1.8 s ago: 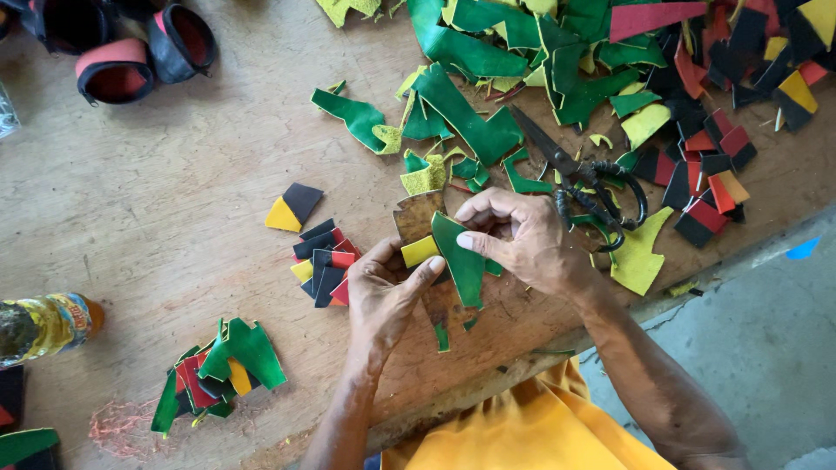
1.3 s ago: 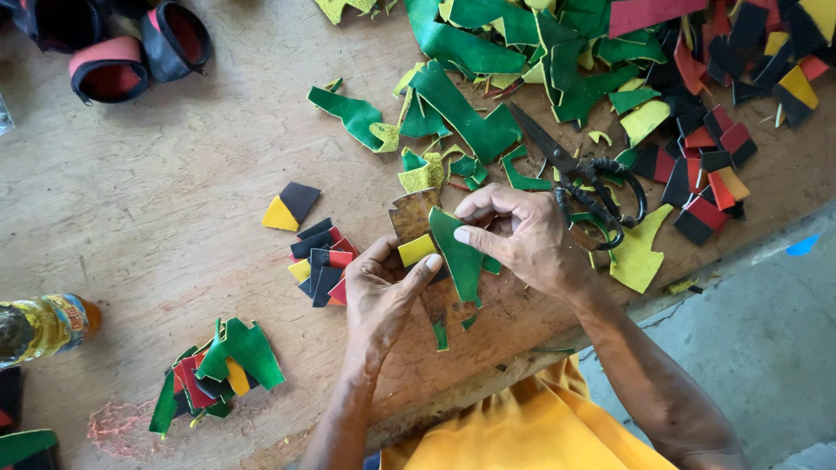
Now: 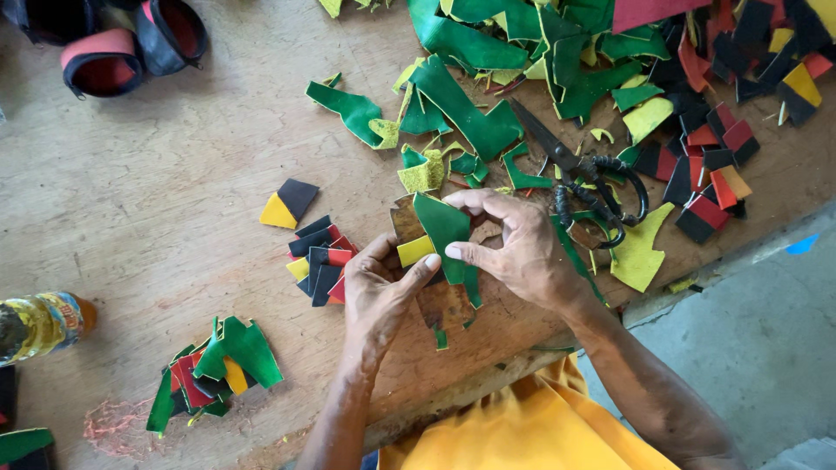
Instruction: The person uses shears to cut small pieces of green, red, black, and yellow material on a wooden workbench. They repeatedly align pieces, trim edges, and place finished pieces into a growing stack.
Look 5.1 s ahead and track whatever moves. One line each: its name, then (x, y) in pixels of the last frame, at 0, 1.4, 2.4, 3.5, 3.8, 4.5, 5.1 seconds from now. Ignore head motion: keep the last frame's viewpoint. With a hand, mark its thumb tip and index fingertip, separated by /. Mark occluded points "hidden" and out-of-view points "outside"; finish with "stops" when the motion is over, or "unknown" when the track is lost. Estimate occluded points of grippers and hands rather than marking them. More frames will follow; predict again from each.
triangular green leather scrap: (443, 232) (436, 231) (442, 236) (447, 235) (455, 235) (457, 257) (460, 257)
right hand: (449, 253)/(447, 202) (496, 220)/(476, 217) (460, 257)/(460, 234) (459, 245)/(458, 227) (471, 246)/(471, 227) (473, 260)/(468, 239) (474, 260)/(474, 240)

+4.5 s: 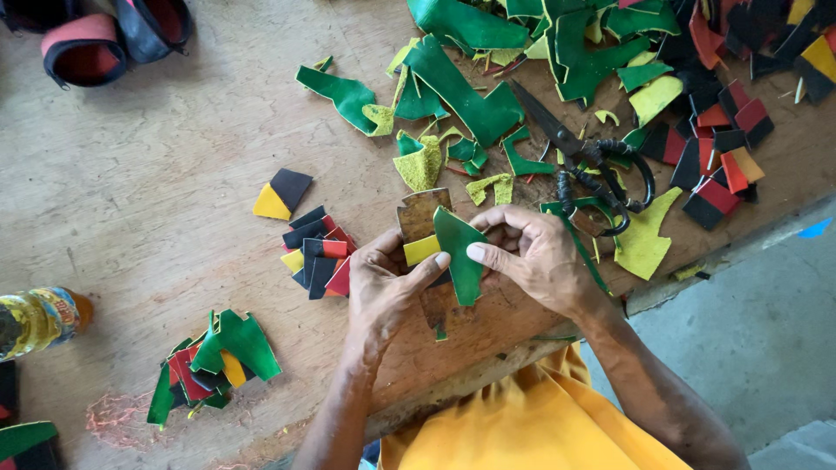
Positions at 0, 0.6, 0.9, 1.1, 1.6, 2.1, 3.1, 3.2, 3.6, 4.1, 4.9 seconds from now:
triangular green leather scrap: (458, 251) (461, 251) (462, 245) (462, 246) (482, 253) (481, 249) (487, 196) stops
large green leather piece: (465, 94) (465, 94) (465, 94) (465, 94) (465, 94) (465, 94) (469, 135) (479, 241) (460, 278) (452, 276) (471, 274)
yellow and black leather patch: (425, 253) (427, 255) (428, 254) (428, 254) (443, 262) (438, 261) (423, 245) (416, 236) (432, 250) (434, 251) (441, 246)
worn brown template plate: (435, 258) (436, 259) (438, 258) (437, 259) (457, 268) (455, 261) (438, 248) (425, 212) (435, 222) (436, 224) (492, 274)
left hand: (445, 257)/(437, 229) (448, 259)/(440, 231) (448, 258)/(441, 233) (449, 259)/(442, 233) (457, 264)/(454, 240) (455, 266)/(449, 238) (439, 242)/(433, 215) (435, 242)/(429, 215) (439, 248)/(435, 236) (441, 252)/(446, 230) (473, 251)/(461, 219)
right hand: (474, 253)/(469, 232) (476, 253)/(476, 233) (472, 244)/(473, 224) (476, 241)/(474, 228) (510, 239)/(488, 236) (483, 247)/(482, 232) (507, 178)/(522, 128) (528, 217)/(526, 171) (474, 251)/(474, 225) (466, 241)/(470, 222) (541, 194)/(552, 182)

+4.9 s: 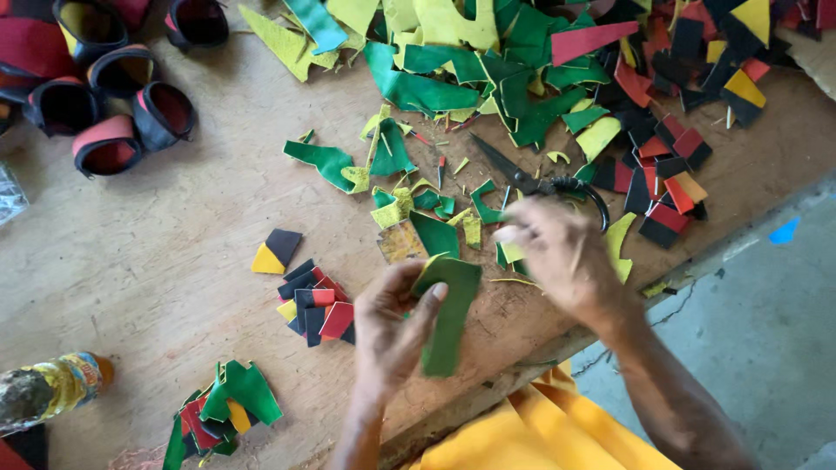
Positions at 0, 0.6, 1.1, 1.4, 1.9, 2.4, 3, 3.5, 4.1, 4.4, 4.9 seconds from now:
black metal shears: (533, 187) (557, 195) (474, 297) (469, 290) (471, 290) (474, 286) (484, 271) (487, 268) (542, 190) stops
large green leather piece: (447, 311) (427, 214) (431, 191) (430, 193) (434, 194) (441, 191) (468, 199) (448, 225) (463, 247) (471, 243) (446, 263)
worn brown template plate: (402, 245) (402, 245) (402, 245) (402, 245) (402, 245) (402, 245) (402, 245) (402, 245) (402, 245) (422, 282) (423, 274)
left hand: (446, 289)/(433, 260) (397, 248)/(362, 216) (397, 234)/(382, 206) (405, 232)/(390, 205) (412, 232)/(394, 205) (419, 230)/(405, 203) (452, 234)/(443, 203) (455, 230)/(448, 205) (451, 269)/(442, 230) (415, 289)/(385, 242) (418, 275)/(401, 238)
right hand: (501, 231)/(510, 219) (538, 250)/(547, 232) (482, 343)/(478, 289) (462, 329)/(463, 283) (458, 315)/(472, 304) (462, 309)/(480, 303) (471, 289)/(481, 285) (478, 286)/(486, 284) (474, 252)/(471, 192) (480, 251)/(477, 235) (454, 269)/(454, 256)

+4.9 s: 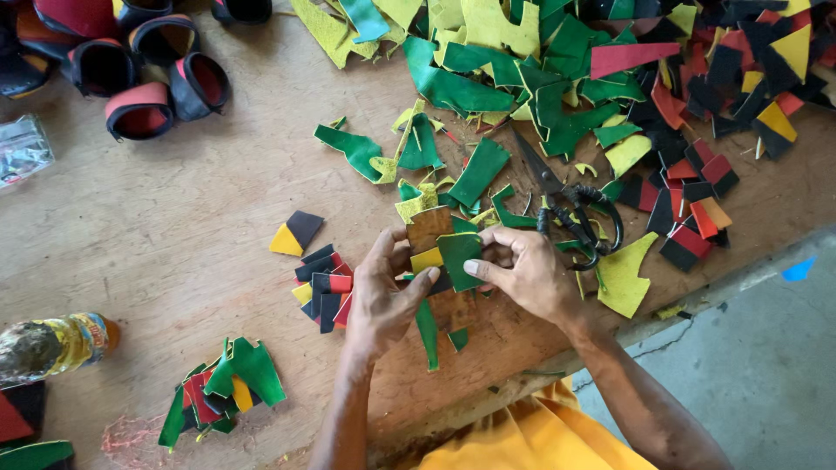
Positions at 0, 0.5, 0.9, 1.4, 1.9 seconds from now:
large green leather piece: (462, 260) (455, 256) (457, 256) (454, 251) (401, 282)
yellow and black leather patch: (430, 266) (421, 268) (421, 266) (418, 262) (296, 351)
worn brown template plate: (441, 268) (435, 269) (432, 270) (418, 296) (418, 296)
left hand: (435, 268)/(421, 231) (439, 266)/(425, 240) (440, 266)/(426, 232) (437, 267)/(393, 233) (294, 351)/(282, 343)
right hand: (471, 267)/(471, 253) (465, 262)/(468, 250) (468, 255)/(468, 248) (463, 252)/(469, 231) (419, 289)/(404, 252)

